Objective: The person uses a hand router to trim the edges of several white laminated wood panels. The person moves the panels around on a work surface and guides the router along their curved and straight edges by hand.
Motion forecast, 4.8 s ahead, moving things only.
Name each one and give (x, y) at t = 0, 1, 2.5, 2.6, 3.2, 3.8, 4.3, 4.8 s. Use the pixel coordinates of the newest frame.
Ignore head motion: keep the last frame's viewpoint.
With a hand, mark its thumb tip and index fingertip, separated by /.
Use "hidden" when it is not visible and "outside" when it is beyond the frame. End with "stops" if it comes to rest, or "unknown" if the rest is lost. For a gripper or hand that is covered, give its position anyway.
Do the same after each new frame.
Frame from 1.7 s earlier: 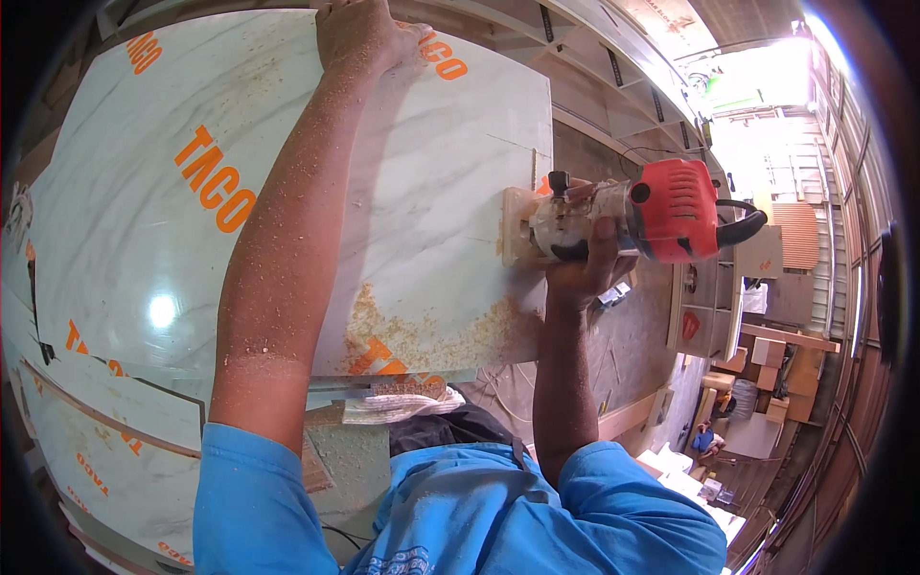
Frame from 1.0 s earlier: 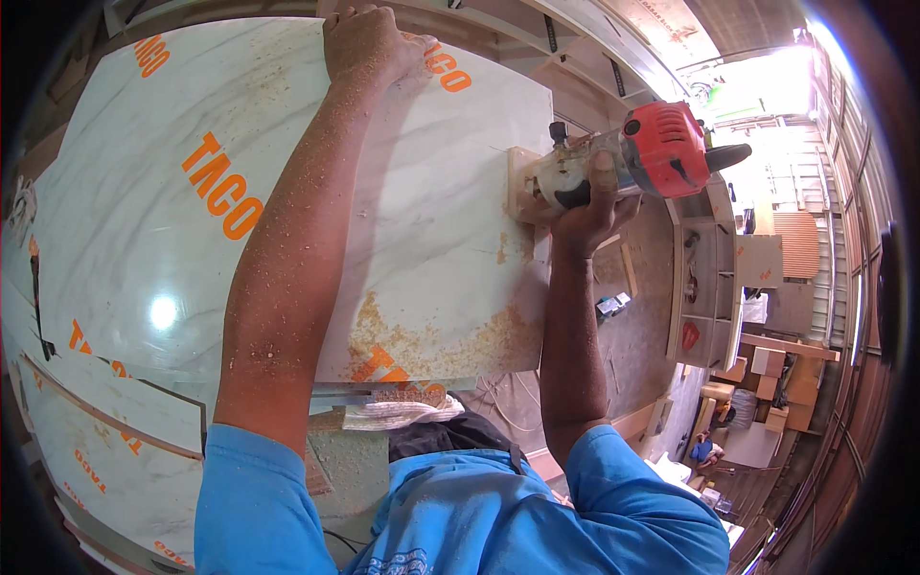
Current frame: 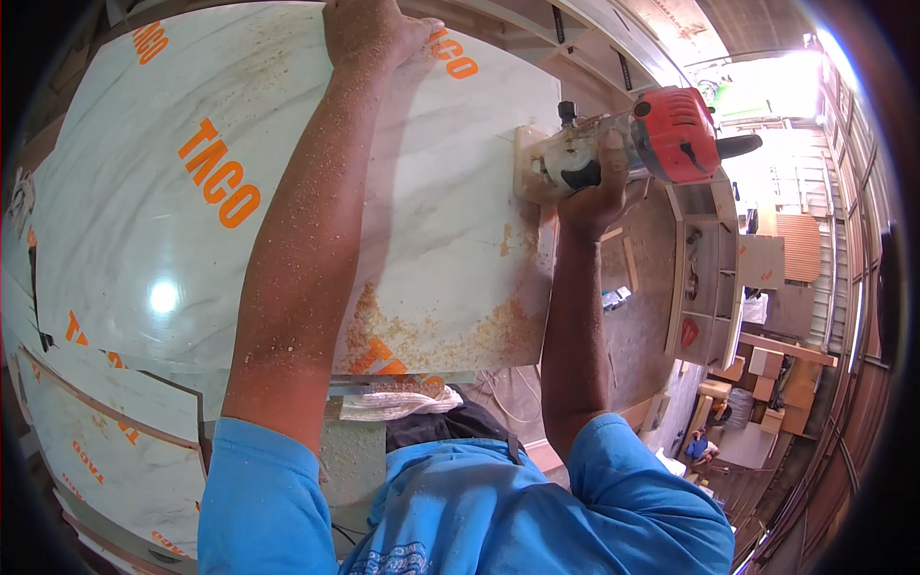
red hand router: (630, 145) (637, 224) (634, 149) (632, 143) (627, 127) (635, 187) (635, 228) (635, 239)
right hand: (601, 136)/(625, 129) (617, 224)/(603, 198) (609, 146)/(624, 129) (608, 139)/(624, 123) (603, 117)/(620, 106) (611, 178)/(621, 159) (613, 226)/(605, 198) (609, 241)/(606, 204)

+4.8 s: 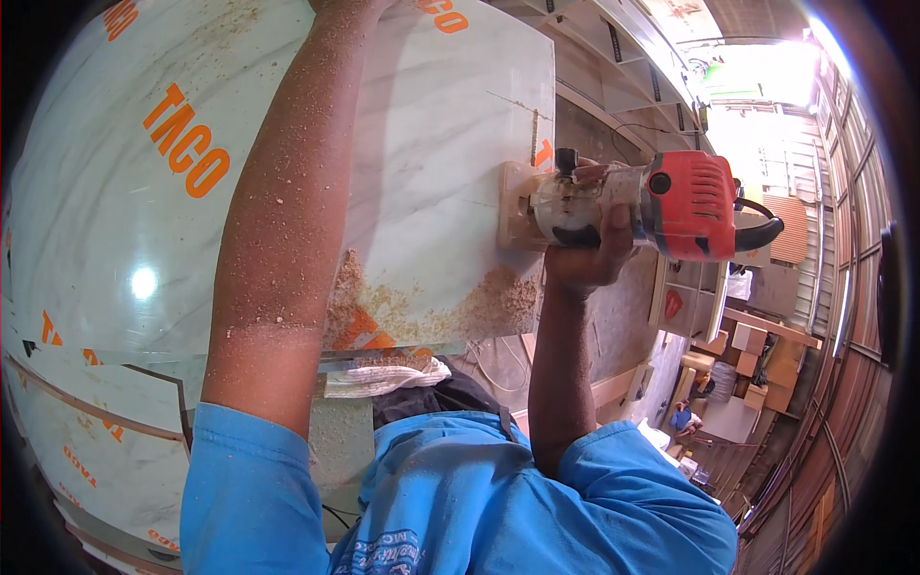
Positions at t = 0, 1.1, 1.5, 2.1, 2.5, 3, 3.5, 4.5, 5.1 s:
red hand router: (637, 206) (628, 112) (622, 92) (728, 145) (666, 245) (668, 260) (638, 245) (640, 243) (652, 270)
white marble laminated panel: (290, 164) (290, 164) (290, 164) (290, 164) (290, 164) (273, 135) (297, 243) (211, 341) (143, 428)
left hand: outside outside outside outside (459, 297)/(414, 269) (436, 268)/(445, 259) (427, 414)/(430, 404) (248, 509)/(261, 475) (182, 539)/(200, 521)
right hand: (611, 206)/(606, 169) (608, 105)/(616, 87) (604, 79)/(622, 70) (705, 135)/(713, 125) (669, 244)/(663, 233) (656, 260)/(641, 254) (651, 240)/(636, 228) (656, 235)/(637, 223) (660, 257)/(639, 244)

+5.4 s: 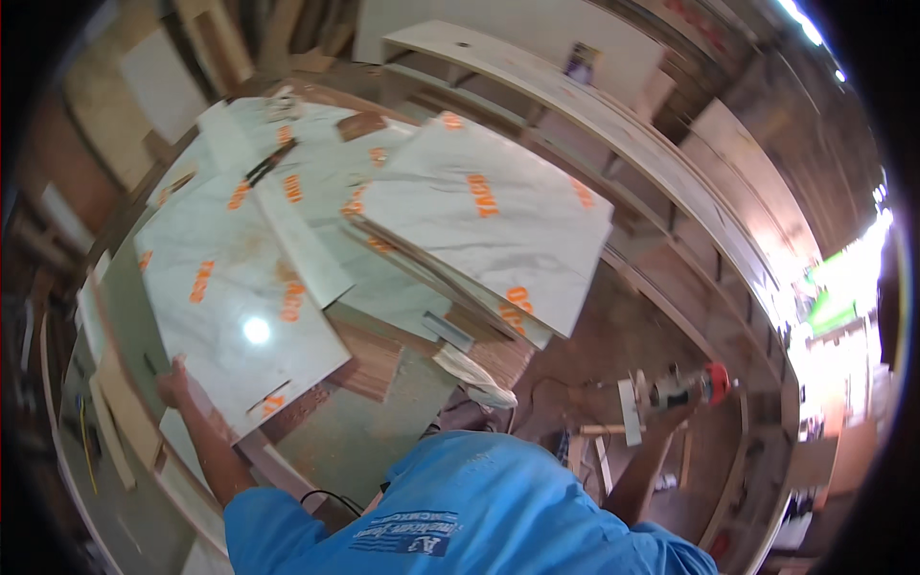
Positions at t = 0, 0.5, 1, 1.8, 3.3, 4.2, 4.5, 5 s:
red hand router: (686, 388) (684, 412) (681, 458) (705, 319) (658, 271) (657, 276) (654, 279) (658, 270)
white marble laminated panel: (237, 305) (228, 285) stops
white marble laminated panel: (489, 213) (490, 217) (517, 230) (535, 239) stops
left hand: (179, 356)/(171, 372) (361, 193)/(342, 190) (413, 185)/(379, 186) (535, 182)/(519, 166) (585, 184)/(567, 168) stops
right hand: (698, 382)/(683, 375) (694, 405)/(679, 398) (687, 452)/(675, 445) (698, 312)/(698, 309) (648, 268)/(655, 262) (636, 273)/(658, 265) (640, 276)/(655, 269) (645, 267)/(650, 264)

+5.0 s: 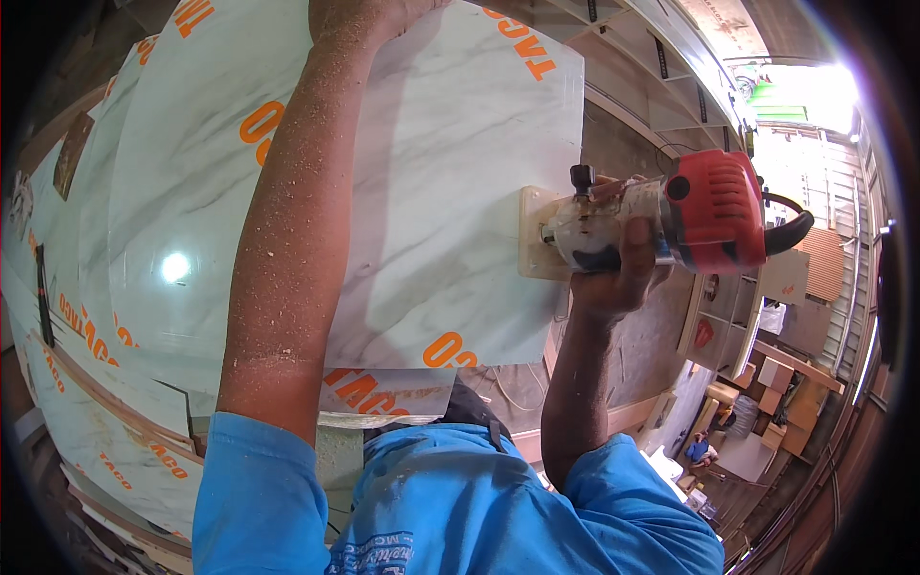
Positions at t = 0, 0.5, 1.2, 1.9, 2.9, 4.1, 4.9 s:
red hand router: (658, 221) (659, 228) (654, 235) (659, 203) (654, 127) (643, 91) (643, 111)
right hand: (631, 223)/(632, 185) (634, 231)/(638, 189) (611, 243)/(644, 189) (627, 203)/(638, 177) (634, 120)/(648, 109) (629, 84)/(645, 74) (631, 105)/(645, 95)

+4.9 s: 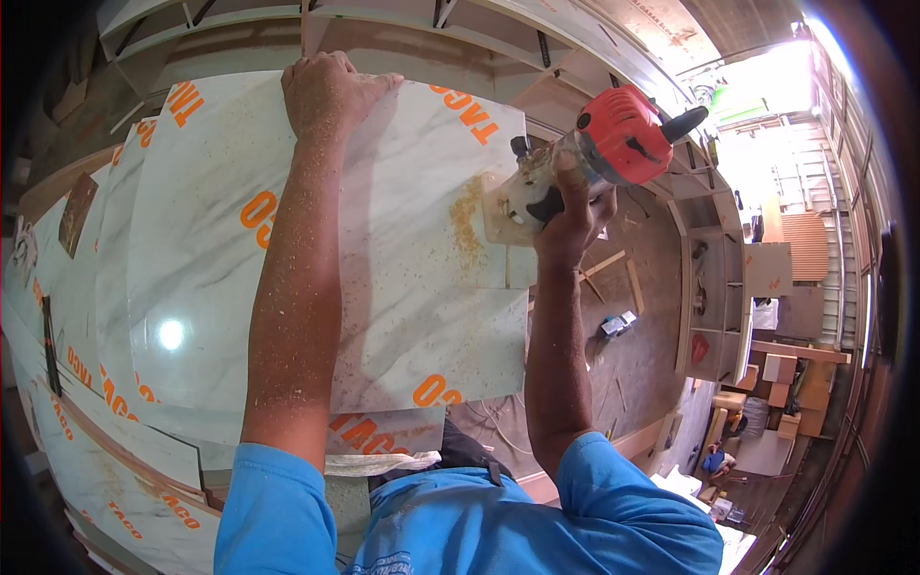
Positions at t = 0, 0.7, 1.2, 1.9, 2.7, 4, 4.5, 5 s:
red hand router: (578, 161) (588, 239) (581, 182) (584, 146) (592, 253) (583, 175) (581, 148) (580, 148)
right hand: (565, 158)/(581, 145) (559, 246)/(576, 213) (566, 181)/(568, 164) (570, 142)/(583, 126) (562, 262)/(581, 223) (554, 176)/(570, 153) (564, 145)/(573, 128) (568, 141)/(574, 129)

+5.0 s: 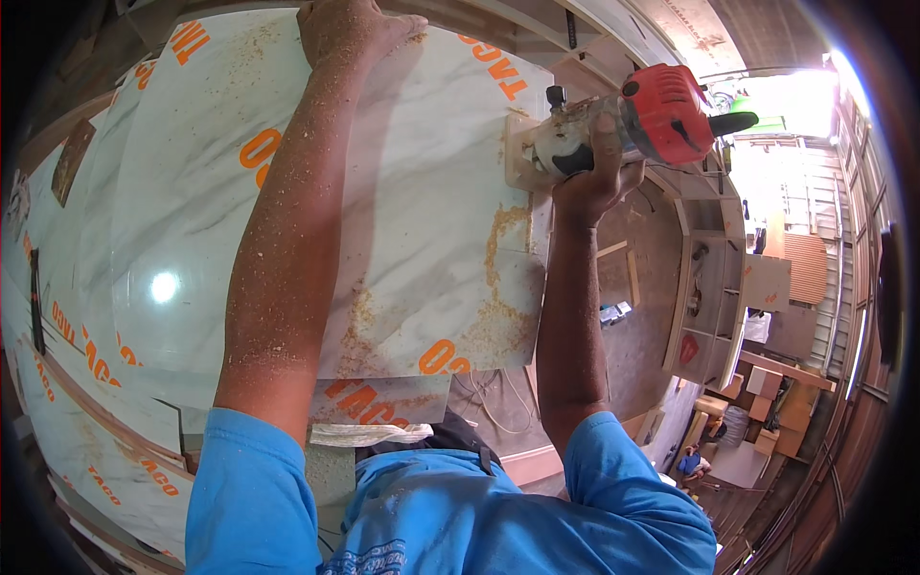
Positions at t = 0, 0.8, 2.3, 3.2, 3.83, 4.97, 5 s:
red hand router: (618, 128) (624, 231) (620, 167) (621, 132) (624, 222) (621, 196) (623, 185)
right hand: (607, 119)/(613, 108) (592, 234)/(609, 197) (604, 162)/(607, 141) (603, 121)/(606, 108) (603, 225)/(599, 190) (611, 206)/(600, 165) (611, 191)/(601, 154)

